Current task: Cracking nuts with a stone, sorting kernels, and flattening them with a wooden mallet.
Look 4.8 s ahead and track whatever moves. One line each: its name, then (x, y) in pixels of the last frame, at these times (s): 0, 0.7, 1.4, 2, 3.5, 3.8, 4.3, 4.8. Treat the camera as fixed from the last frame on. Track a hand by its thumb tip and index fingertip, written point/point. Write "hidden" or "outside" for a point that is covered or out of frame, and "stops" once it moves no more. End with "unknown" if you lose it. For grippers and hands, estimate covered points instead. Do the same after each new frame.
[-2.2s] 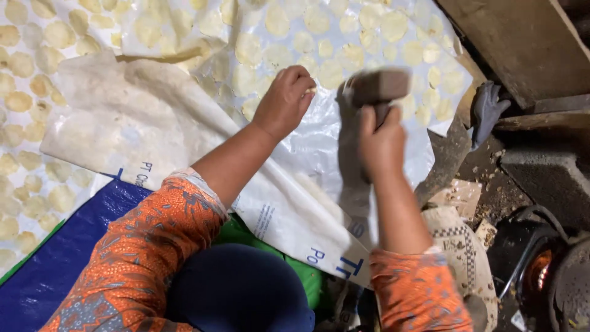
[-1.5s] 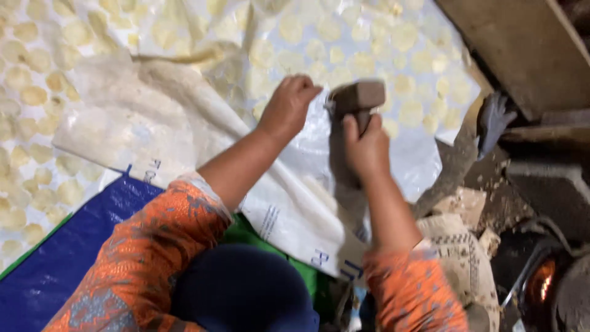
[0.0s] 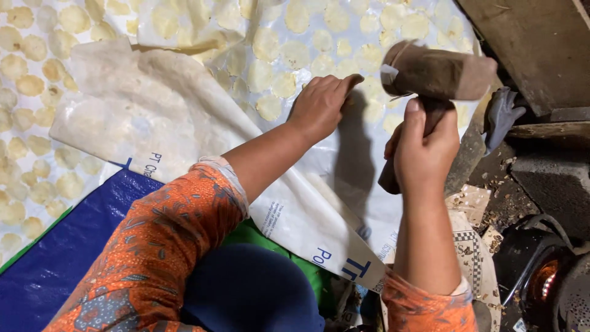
wooden-handled mallet: (433, 81) (375, 100) (333, 99) (377, 69) (391, 151) (402, 168) stops
left hand: (337, 102)/(356, 74) (308, 92)/(311, 86) (288, 87)/(297, 83) (299, 93)/(305, 67) (259, 55)/(269, 34) outside outside/(142, 3) outside
right hand: (410, 104)/(413, 115) (364, 114)/(377, 121) (327, 117)/(349, 117) (357, 101)/(356, 112) (376, 165)/(386, 159) (457, 167)/(456, 169) (470, 117)/(462, 120) (479, 162)/(481, 159)

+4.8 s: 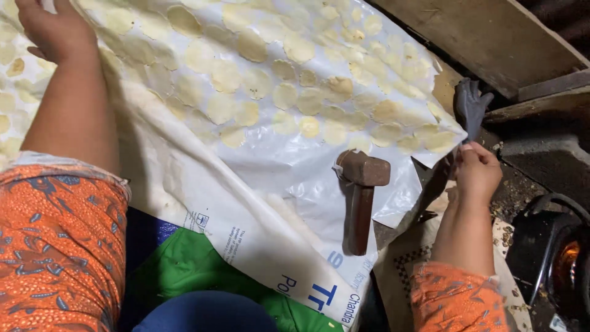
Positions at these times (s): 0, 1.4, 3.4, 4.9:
wooden-handled mallet: (361, 183) (395, 166) (495, 259) (495, 259)
white plastic sheet with flattened chips: (277, 134) (256, 172) (402, 227) (402, 227)
perforated metal spatula: hidden hidden (575, 313) (587, 314)
left hand: outside (202, 308)/(211, 287) unknown
right hand: (465, 148)/(467, 144) (370, 170)/(400, 162) outside outside

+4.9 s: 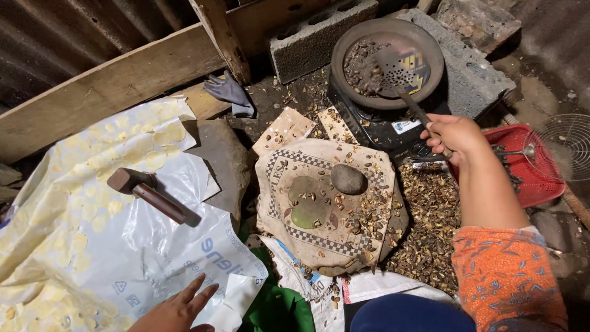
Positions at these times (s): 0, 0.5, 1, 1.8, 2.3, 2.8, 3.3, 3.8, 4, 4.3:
perforated metal spatula: (400, 74) (403, 65) (385, 74) (384, 69) (379, 71) (372, 74) (373, 71) (324, 92) (378, 67) (392, 71)
handful of roasted nuts: hidden hidden hidden (382, 75) (380, 78) (376, 80) (365, 77) (309, 134) (293, 169) (282, 216)
left hand: (212, 326)/(213, 288) (209, 328)/(210, 288) (207, 330)/(209, 288) (205, 329)/(209, 285) (207, 327)/(210, 284) (225, 316)/(238, 281) (298, 130)/(309, 125) (284, 127)/(303, 123) (286, 154)/(295, 153) (283, 199)/(295, 195)
right hand: (430, 127)/(422, 120) (435, 134)/(436, 120) (424, 140)/(424, 132) (424, 133)/(425, 126) (421, 135)/(420, 127) (419, 137)/(418, 129) (423, 138)/(424, 129) (420, 173)/(415, 152) (436, 135)/(435, 118) (426, 129)/(426, 120)

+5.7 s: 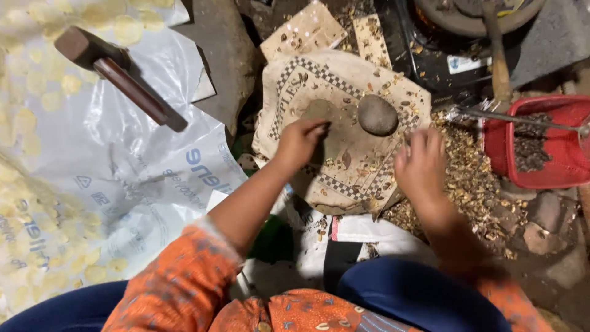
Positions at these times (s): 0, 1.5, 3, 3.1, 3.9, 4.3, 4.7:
round grey stone: (377, 115) (356, 129) (348, 129) (352, 136) (346, 132) (352, 130) (351, 125)
handful of roasted nuts: (319, 131) (321, 133) (321, 139) (321, 139) (322, 144) (331, 144) (329, 148)
left hand: (319, 131)/(326, 121) (333, 141)/(330, 122) (326, 138)/(325, 131) (329, 138)/(326, 131) (324, 143)/(323, 133) (333, 139)/(329, 127) (321, 133)/(320, 124)
right hand: (394, 149)/(398, 135) (340, 141)/(348, 117) (345, 142)/(353, 120) (346, 148)/(351, 125) (340, 146)/(341, 124) (346, 140)/(354, 116) (344, 134)/(350, 111)

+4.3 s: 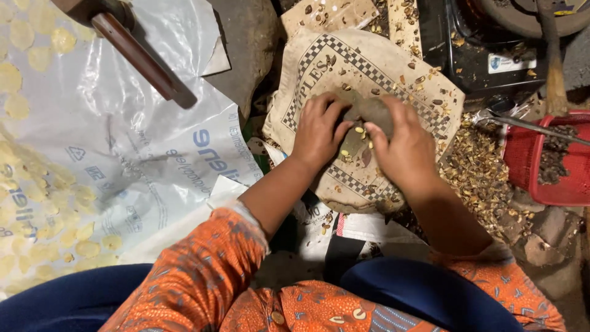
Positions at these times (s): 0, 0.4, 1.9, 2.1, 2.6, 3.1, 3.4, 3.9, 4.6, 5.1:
round grey stone: (373, 116) (372, 110) (341, 105) (346, 105) (410, 102) (430, 103) stops
handful of roasted nuts: (355, 132) (354, 137) (354, 137) (354, 137) (354, 137) (354, 137) (354, 137) (372, 126) (368, 137) (370, 148)
left hand: (351, 124)/(348, 110) (340, 115)/(340, 105) (341, 146)/(317, 101) (340, 145)/(320, 102) (339, 142)/(319, 99) (340, 140)/(318, 97) (335, 127)/(333, 110) (346, 142)/(351, 137) (335, 121)/(350, 125) (345, 124)/(368, 121)
right hand: (368, 128)/(380, 102) (366, 120)/(374, 95) (337, 118)/(346, 93) (344, 114)/(354, 92) (391, 117)/(401, 84) (376, 149)/(383, 142) (374, 144)/(380, 138) (367, 130)/(371, 125) (366, 131)/(363, 127) (375, 133)/(370, 139)

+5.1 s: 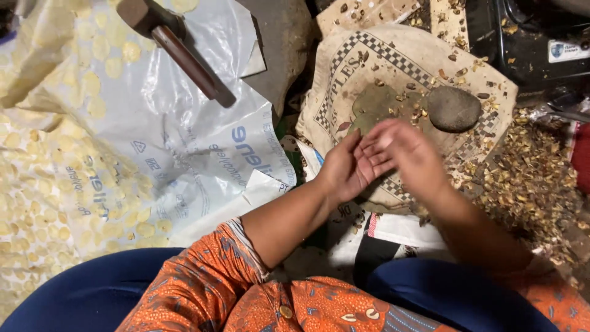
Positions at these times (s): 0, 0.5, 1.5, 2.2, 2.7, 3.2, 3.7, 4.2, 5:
wooden-handled mallet: (162, 35) (162, 35) (162, 35) (192, 53) outside (126, 12) (40, 6) (124, 13) (143, 61)
handful of roasted nuts: (369, 155) (289, 121) (101, 155) (85, 56) (102, 60) (83, 76) (106, 76) (72, 88) (80, 85)
left hand: (358, 128)/(383, 126) (298, 101)/(298, 114) (106, 135)/(107, 129) (158, 53)/(148, 46) (181, 55)/(170, 52) (161, 69)/(157, 65) (173, 62)/(166, 61) (161, 89)/(143, 70) (155, 71)/(149, 71)
right hand: (385, 138)/(380, 145) (342, 117)/(346, 119) (297, 64)/(294, 62) (221, 67)/(242, 60) (127, 22)/(145, 24) (171, 40)/(193, 25) (122, 39)/(142, 55) (173, 46)/(192, 31) (179, 74)/(198, 54)

